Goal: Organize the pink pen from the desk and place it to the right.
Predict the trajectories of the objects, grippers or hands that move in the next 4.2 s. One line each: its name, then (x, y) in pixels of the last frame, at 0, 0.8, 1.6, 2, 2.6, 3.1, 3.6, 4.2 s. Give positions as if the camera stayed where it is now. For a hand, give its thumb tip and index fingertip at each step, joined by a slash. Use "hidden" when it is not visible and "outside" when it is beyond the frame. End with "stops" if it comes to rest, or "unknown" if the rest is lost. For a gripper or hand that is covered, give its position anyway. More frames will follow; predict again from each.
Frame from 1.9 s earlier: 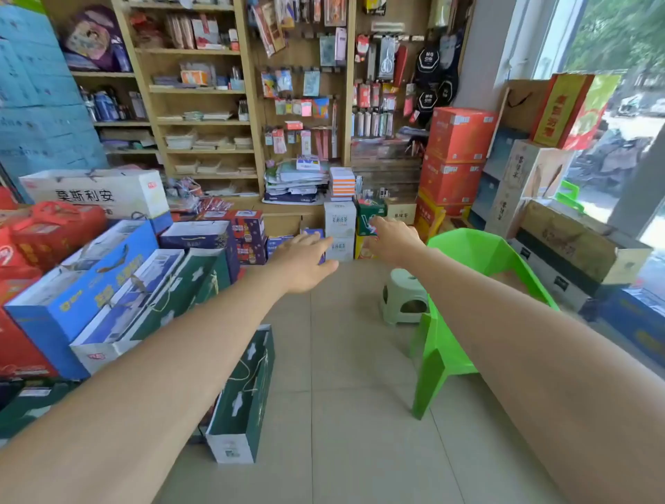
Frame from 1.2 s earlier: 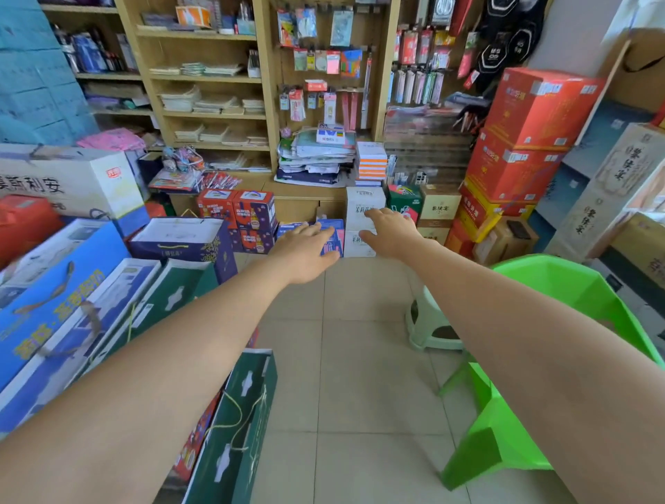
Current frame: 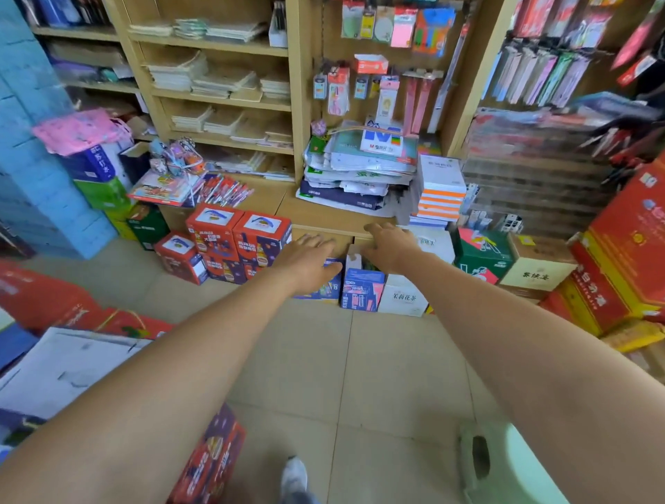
bunch of pink pens: hidden hidden hidden hidden hidden (238, 184) (245, 197) (246, 198)
left hand: (339, 261)/(335, 234) (272, 148)/(270, 139) (212, 123)/(212, 121) (203, 130)/(204, 126) (212, 146)/(215, 144) (222, 179)/(228, 174) (221, 195)/(227, 186) (220, 193)/(218, 192)
right hand: (361, 244)/(367, 224) (289, 143)/(294, 137) (227, 124)/(233, 120) (219, 127)/(224, 125) (227, 142)/(233, 144) (241, 180)/(247, 180) (249, 194)/(250, 198) (247, 198)/(251, 200)

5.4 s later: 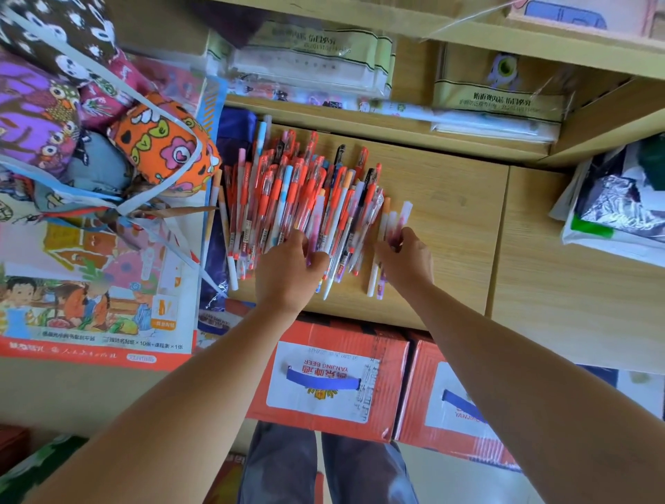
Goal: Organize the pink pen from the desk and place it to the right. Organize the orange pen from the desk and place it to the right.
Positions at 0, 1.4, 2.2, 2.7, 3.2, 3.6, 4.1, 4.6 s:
bunch of pink pens: (393, 247) (465, 194) (476, 193) stops
bunch of orange-capped white pens: hidden hidden hidden (371, 245) (388, 252) (391, 234) (386, 228) (395, 244)
left hand: (316, 250)/(307, 258) (406, 237)/(411, 216) (438, 213)/(441, 182) (331, 267)/(322, 254) (318, 253)/(308, 254) (324, 254)/(322, 257) (320, 257)/(311, 257) (306, 268)/(300, 266)
right hand: (381, 244)/(389, 249) (477, 197)/(478, 183) (488, 206)/(495, 177) (376, 228)/(382, 185) (379, 211)/(401, 203) (391, 193)/(386, 203) (369, 200)/(367, 217) (368, 232)/(377, 241)

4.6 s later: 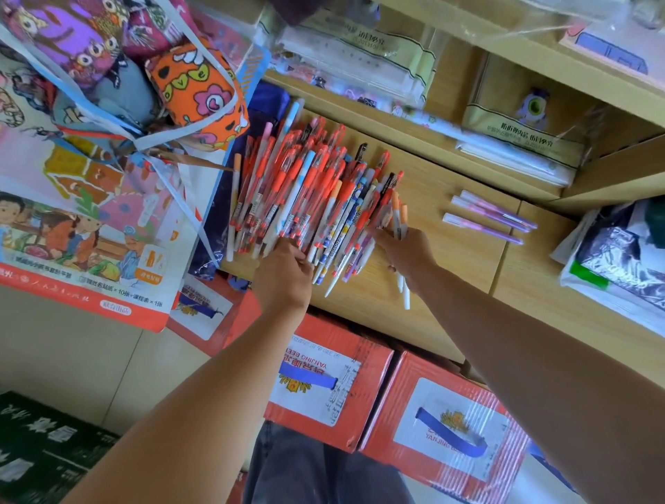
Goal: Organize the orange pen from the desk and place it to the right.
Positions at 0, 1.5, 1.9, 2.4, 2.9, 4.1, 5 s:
bunch of orange-capped white pens: (400, 249) (294, 211) (296, 225) (340, 284) (481, 347) outside outside
orange-capped white pen: (233, 208) (233, 224) (228, 227) (326, 279) hidden hidden hidden
left hand: (306, 255)/(299, 252) (230, 248)/(235, 255) (236, 265)/(242, 269) (331, 324)/(334, 325) (450, 311)/(446, 278) outside/(659, 399) outside
right hand: (375, 233)/(382, 243) (282, 205)/(284, 212) (284, 223)/(280, 224) (321, 272)/(324, 285) (455, 332)/(452, 337) outside/(659, 431) outside

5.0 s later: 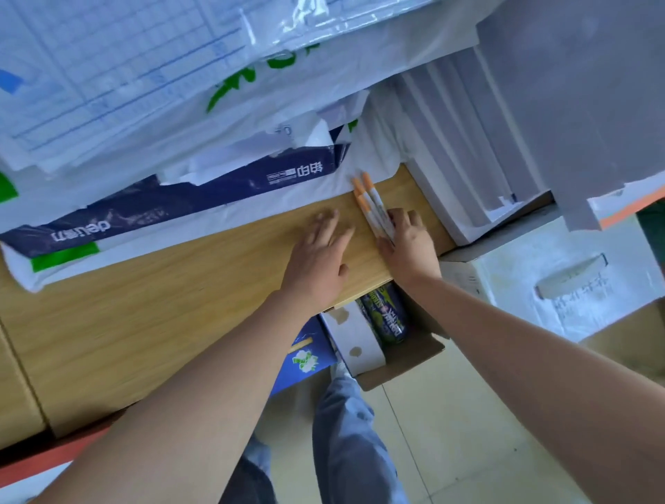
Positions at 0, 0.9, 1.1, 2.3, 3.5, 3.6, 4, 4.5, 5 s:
bunch of orange-capped white pens: (378, 213) (394, 207) (397, 208) hidden hidden hidden hidden hidden hidden
left hand: (345, 260)/(350, 221) (340, 260)/(345, 216) (316, 263)/(316, 227) outside outside outside outside outside outside
right hand: (382, 238)/(390, 217) (407, 229)/(410, 206) (361, 238)/(357, 211) outside outside outside outside outside outside

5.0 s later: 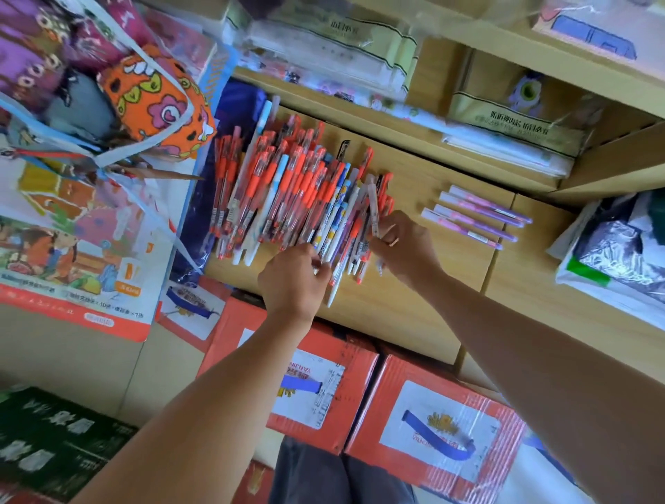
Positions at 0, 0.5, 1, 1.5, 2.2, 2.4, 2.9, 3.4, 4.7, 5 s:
white pen with clear cap: (375, 220) (409, 228) (414, 246) stops
red gel pen: (374, 241) (398, 246) (401, 241) stops
red gel pen: hidden (377, 216) (377, 216) (391, 219) stops
small bunch of red pens: hidden hidden hidden hidden (258, 180) (253, 178) (252, 175) (252, 179) (491, 343) (584, 389)
bunch of red pens: hidden hidden hidden hidden (322, 194) (321, 193) (307, 188) (316, 189) (602, 412) outside
left hand: (325, 254)/(318, 258) (340, 263)/(328, 262) (346, 263)/(341, 266) (326, 263)/(321, 264) (248, 216)/(238, 200) (247, 204)/(238, 197) (239, 193)/(235, 198) (244, 194)/(244, 205) (504, 356)/(490, 378) (610, 409)/(586, 404)
right hand: (372, 239)/(377, 232) (399, 239)/(411, 234) (399, 236)/(407, 239) (375, 234)/(376, 251) (317, 205)/(327, 215) (319, 206)/(325, 216) (294, 189)/(306, 207) (311, 195)/(315, 212) (555, 389)/(564, 410) (644, 438)/(646, 442)

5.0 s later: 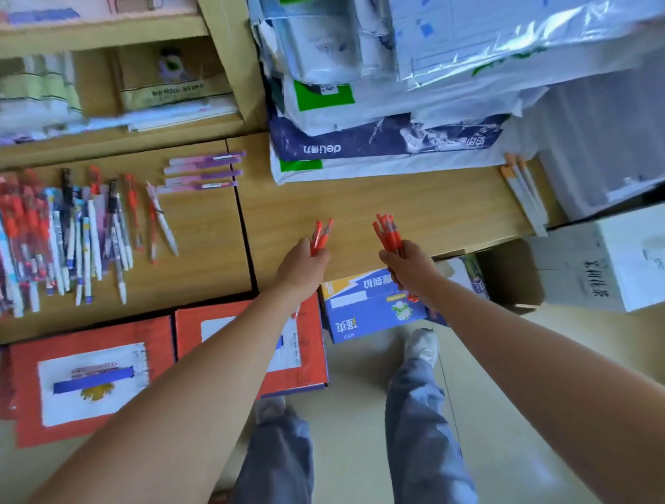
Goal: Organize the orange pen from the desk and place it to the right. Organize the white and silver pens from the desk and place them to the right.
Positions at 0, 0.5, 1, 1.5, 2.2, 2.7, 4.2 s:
small bunch of red pens: (317, 244) (412, 222) (425, 212) (433, 208) stops
bunch of red pens: (392, 244) (461, 210) (447, 208) (451, 213) (458, 209) stops
left hand: (330, 246)/(325, 254) (423, 213)/(411, 227) (432, 204)/(411, 196) (439, 201)/(427, 185) (419, 213)/(411, 204) (205, 261)/(206, 250) (106, 293)/(101, 294)
right hand: (381, 253)/(384, 255) (460, 212)/(463, 217) (448, 209)/(455, 207) (459, 206)/(462, 194) (455, 198)/(453, 187) (252, 248)/(245, 239) (136, 249)/(144, 247)

